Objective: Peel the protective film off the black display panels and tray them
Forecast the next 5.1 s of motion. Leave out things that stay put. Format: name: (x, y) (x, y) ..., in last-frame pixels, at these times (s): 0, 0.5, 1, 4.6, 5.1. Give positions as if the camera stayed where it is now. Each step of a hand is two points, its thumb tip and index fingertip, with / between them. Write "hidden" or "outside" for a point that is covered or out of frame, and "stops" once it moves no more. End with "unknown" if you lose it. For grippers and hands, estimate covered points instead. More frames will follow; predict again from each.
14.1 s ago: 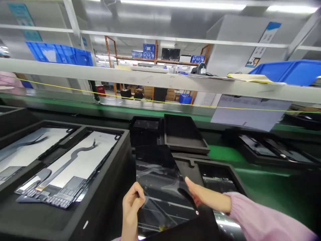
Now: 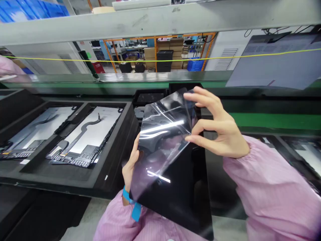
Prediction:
black display panel: (173, 164) (180, 170) (186, 162) (197, 163) (196, 157)
clear protective film: (163, 137) (163, 130) (158, 131) (161, 133) (161, 133)
left hand: (139, 145)/(141, 133) (146, 150)/(145, 137) (143, 146)/(140, 130) (147, 150)/(148, 144) (148, 153)/(149, 144)
right hand: (186, 137)/(194, 139) (190, 118)/(199, 128) (185, 117)/(193, 122) stops

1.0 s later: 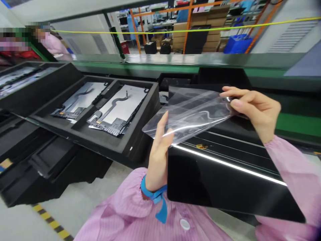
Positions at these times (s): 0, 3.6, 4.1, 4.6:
black display panel: (221, 153) (233, 157) (233, 151) (240, 143)
left hand: (172, 127)/(169, 111) (174, 132)/(176, 126) (176, 135)/(176, 127) unknown
right hand: (230, 102)/(238, 111) (228, 105)/(236, 113) (226, 105)/(235, 113) (236, 101)/(252, 110)

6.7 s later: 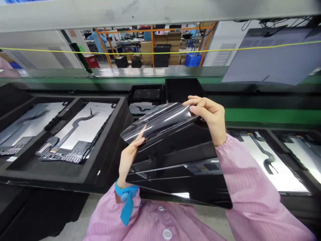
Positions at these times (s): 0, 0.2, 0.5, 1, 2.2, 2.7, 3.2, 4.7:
black display panel: (178, 155) (176, 156) (177, 156) (187, 154) (170, 154) (173, 156) (174, 152) (174, 146)
clear protective film: (160, 123) (161, 122) (162, 121) (164, 121) (153, 122) (158, 121) (172, 146) hidden
left hand: (146, 137)/(149, 131) (146, 139)/(149, 133) (146, 141)/(148, 138) (146, 139)/(145, 118) (137, 137)/(139, 126) (143, 139)/(141, 127) (144, 150)/(146, 130) (153, 160)/(142, 140)
right hand: (192, 108)/(198, 116) (193, 108)/(199, 117) (194, 109)/(200, 118) (190, 107)/(197, 114) (186, 112)/(193, 121) (192, 112)/(199, 122) (200, 99)/(194, 100) unknown

